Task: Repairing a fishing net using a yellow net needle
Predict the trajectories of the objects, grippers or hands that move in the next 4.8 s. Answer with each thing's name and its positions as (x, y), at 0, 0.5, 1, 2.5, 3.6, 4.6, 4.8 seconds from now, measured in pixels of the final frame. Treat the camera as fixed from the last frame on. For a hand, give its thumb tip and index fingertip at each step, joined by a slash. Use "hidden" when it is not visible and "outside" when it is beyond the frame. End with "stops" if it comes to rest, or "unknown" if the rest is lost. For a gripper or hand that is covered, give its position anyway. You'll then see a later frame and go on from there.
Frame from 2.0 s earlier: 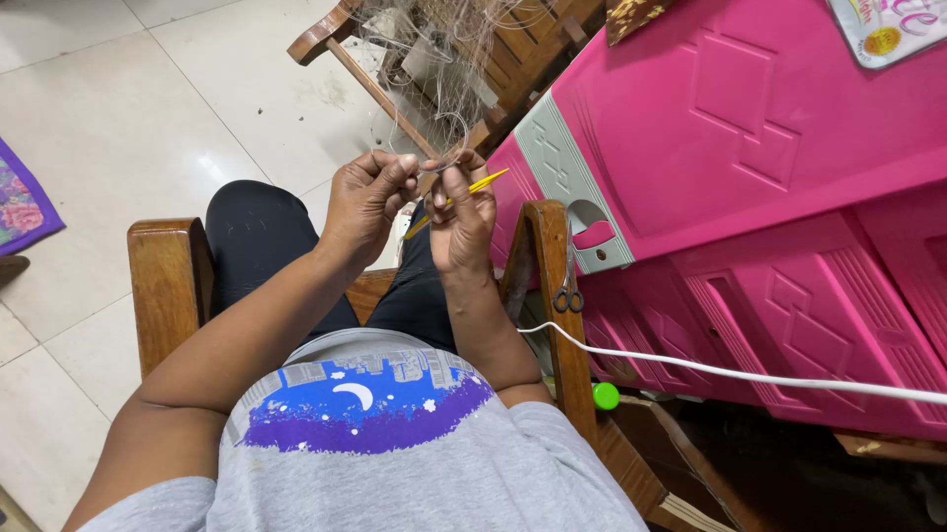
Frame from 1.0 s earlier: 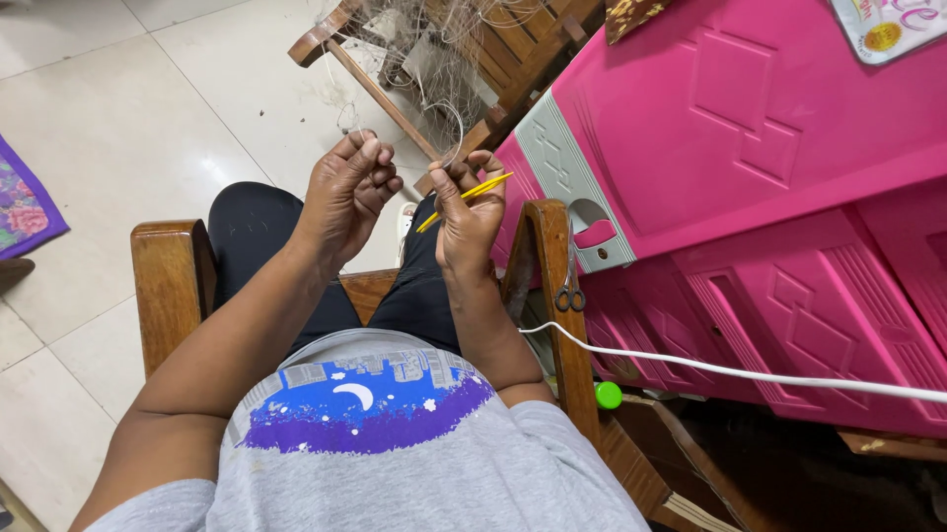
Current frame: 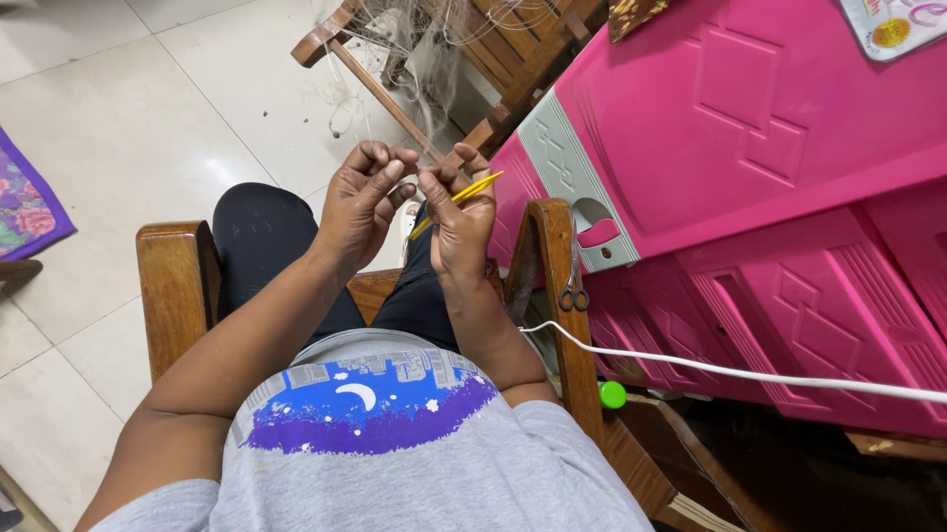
yellow net needle: (457, 198) (445, 196) (444, 197) (474, 217) (446, 226) (469, 211) (471, 211)
left hand: (398, 163)/(385, 160) (399, 167)/(386, 163) (405, 177)/(392, 168) (436, 190)/(438, 159) (425, 201)/(429, 163) (410, 175)/(419, 167) (409, 174)/(414, 169)
right hand: (424, 174)/(458, 148) (423, 166)/(420, 154) (424, 167)/(422, 164) (446, 183)/(442, 178) (421, 192)/(415, 185) (431, 186)/(427, 179) (432, 185)/(428, 178)

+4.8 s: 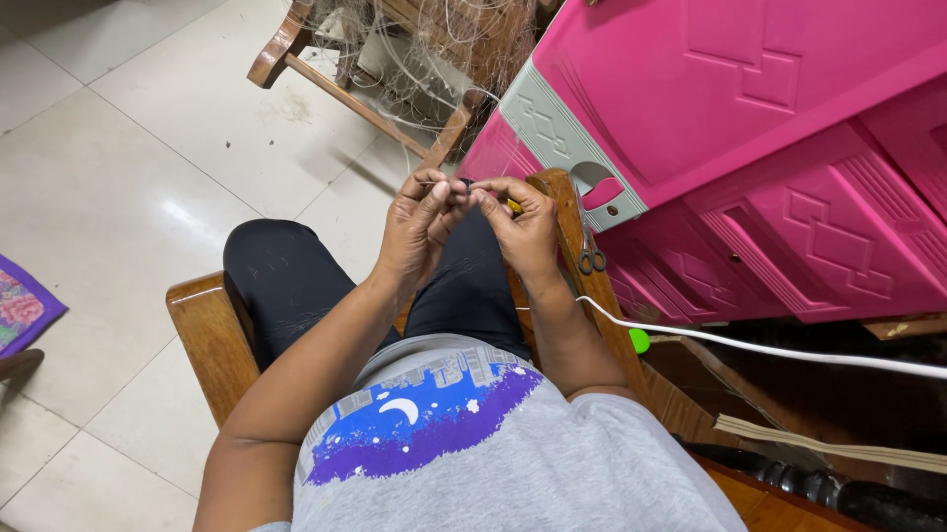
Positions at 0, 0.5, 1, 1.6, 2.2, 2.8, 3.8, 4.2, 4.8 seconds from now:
yellow net needle: (515, 207) (521, 221) (492, 220) (505, 229) (518, 248) (543, 224) (499, 248) (494, 248) (516, 268)
translucent fishing net with white edge cord: (441, 62) (442, 70) (453, 71) (452, 63) (471, 66) (446, 58) (409, 62) (417, 63) (448, 59)
left hand: (445, 184)/(446, 177) (457, 191)/(456, 187) (463, 204)/(462, 188) (434, 182)/(380, 120) (386, 107)/(493, 126) (307, 112)/(321, 133) (255, 151)/(224, 140) (193, 164)/(252, 139) (374, 124)/(414, 120)
right hand: (472, 190)/(467, 184) (480, 193)/(476, 177) (460, 197)/(465, 185) (482, 201)/(478, 203) (513, 215)/(489, 223) (538, 195)/(526, 195) (489, 193)/(487, 189) (483, 197)/(483, 195) (495, 212)/(490, 213)

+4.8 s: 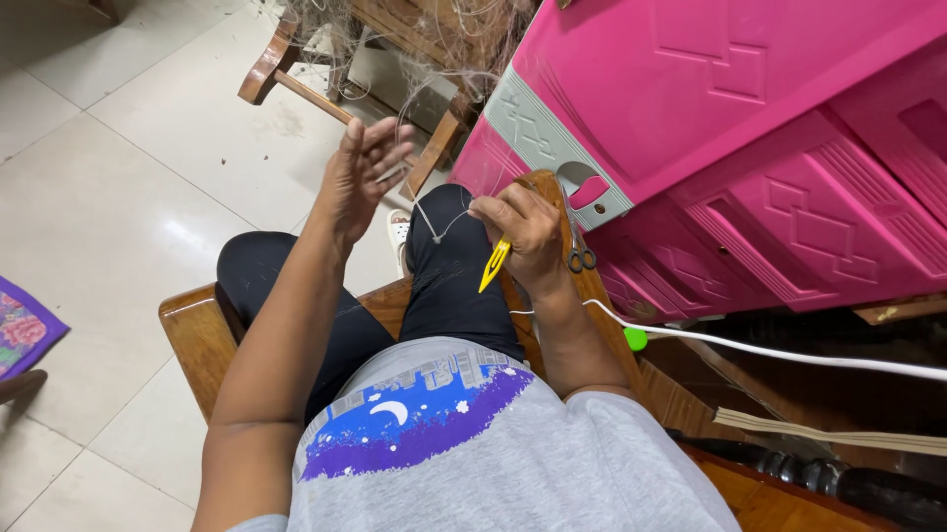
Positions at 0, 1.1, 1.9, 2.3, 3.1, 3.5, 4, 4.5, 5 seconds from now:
yellow net needle: (497, 260) (474, 253) (474, 253) (473, 257) (475, 256) (478, 256) (485, 249) stops
translucent fishing net with white edge cord: (422, 59) (398, 61) (402, 78) (405, 83) (407, 80) (418, 81) (422, 80) stops
left hand: (353, 125)/(395, 122) (298, 101)/(323, 100) (280, 119)/(360, 157) (279, 128)/(371, 155) (293, 130)/(376, 154) (301, 131)/(381, 159) (299, 141)/(383, 165) (312, 136)/(389, 162) (315, 136)/(390, 165)

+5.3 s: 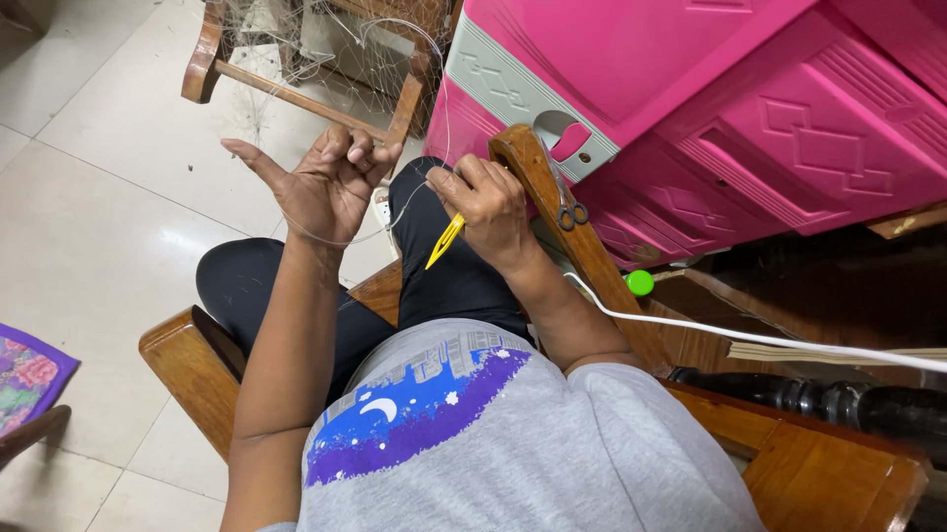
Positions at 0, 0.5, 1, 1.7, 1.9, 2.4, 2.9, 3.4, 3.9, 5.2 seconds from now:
yellow net needle: (448, 236) (442, 229) (445, 225) (452, 221) (451, 218) (456, 217) (418, 233) (434, 233) (436, 227) (438, 221)
left hand: (229, 149)/(326, 162) (267, 157)/(355, 177) (264, 159)/(358, 179) (276, 169)/(382, 155) (279, 166)/(385, 152) (277, 163)/(409, 175) (295, 165)/(421, 169) (302, 158)/(389, 154) (313, 160)/(399, 185) (312, 157)/(398, 163)
right hand: (431, 178)/(431, 179) (428, 184)/(426, 180) (426, 191)/(429, 176) (438, 191)/(437, 176) (441, 187)/(441, 173) (437, 186)/(441, 170) (383, 193)/(384, 175) (409, 189)/(404, 176) (411, 187)/(406, 170) (415, 181)/(408, 166)

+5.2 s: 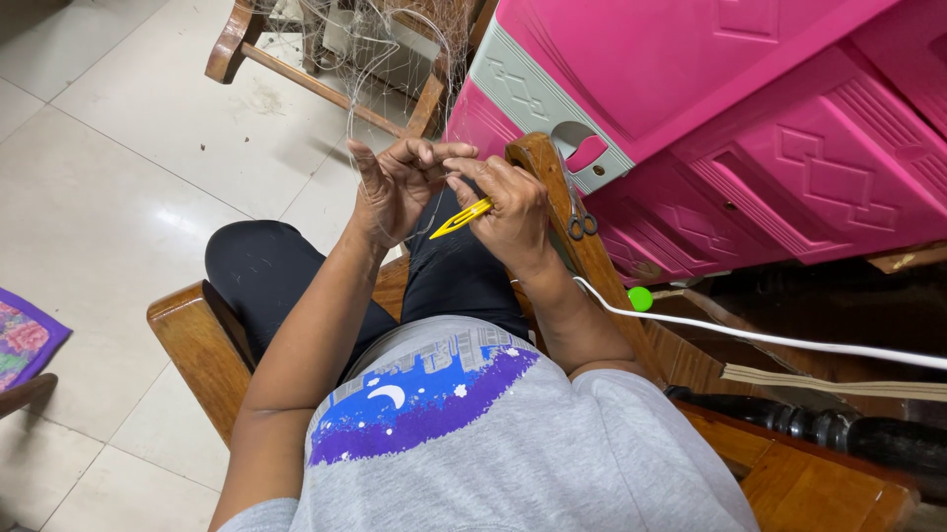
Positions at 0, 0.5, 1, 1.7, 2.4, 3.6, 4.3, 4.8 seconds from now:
yellow net needle: (466, 217) (466, 217) (467, 219) (446, 228) (462, 220) (447, 230) (448, 243) (457, 250)
translucent fishing net with white edge cord: (397, 59) (396, 59) (398, 59) (403, 55) (397, 56) (366, 61) (372, 52) (393, 75)
left hand: (349, 145)/(430, 158) (350, 144)/(416, 161) (351, 143)/(438, 169) (403, 139)/(444, 141) (365, 111)/(377, 120) (306, 128)/(306, 117) (208, 114)/(219, 104) (151, 105)/(154, 72)
right hand: (448, 177)/(443, 162) (447, 178)/(444, 164) (449, 178)/(448, 166) (423, 187)/(414, 168) (447, 178)/(440, 162) (422, 191)/(416, 175) (418, 218)/(418, 200) (421, 224)/(430, 207)

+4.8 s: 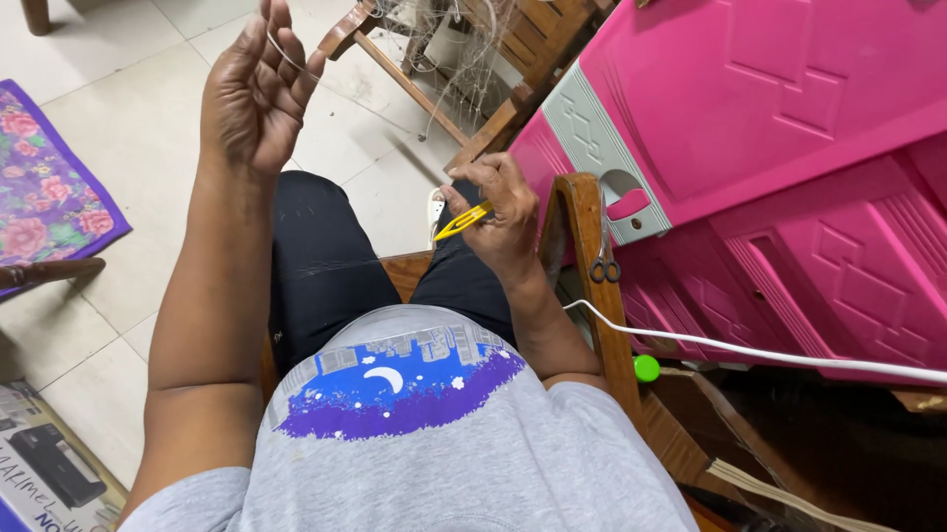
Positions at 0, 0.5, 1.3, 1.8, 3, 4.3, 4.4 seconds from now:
yellow net needle: (468, 220) (464, 229) (474, 211) (482, 204) (451, 224) (448, 212) (450, 206)
translucent fishing net with white edge cord: (459, 53) (463, 48) (484, 54) (475, 59) (464, 62) stops
left hand: (258, 22)/(271, 1) (305, 53)/(308, 21) (383, 104)/(449, 118) (435, 137)/(448, 140) (404, 123)/(415, 134) (418, 147)/(422, 161) (429, 160)/(425, 173)
right hand: (443, 187)/(455, 173) (437, 193)/(470, 201) (461, 170)/(491, 193) (465, 167)/(487, 150) (449, 202)/(422, 208) (450, 186)/(421, 196) (469, 173)/(430, 190)

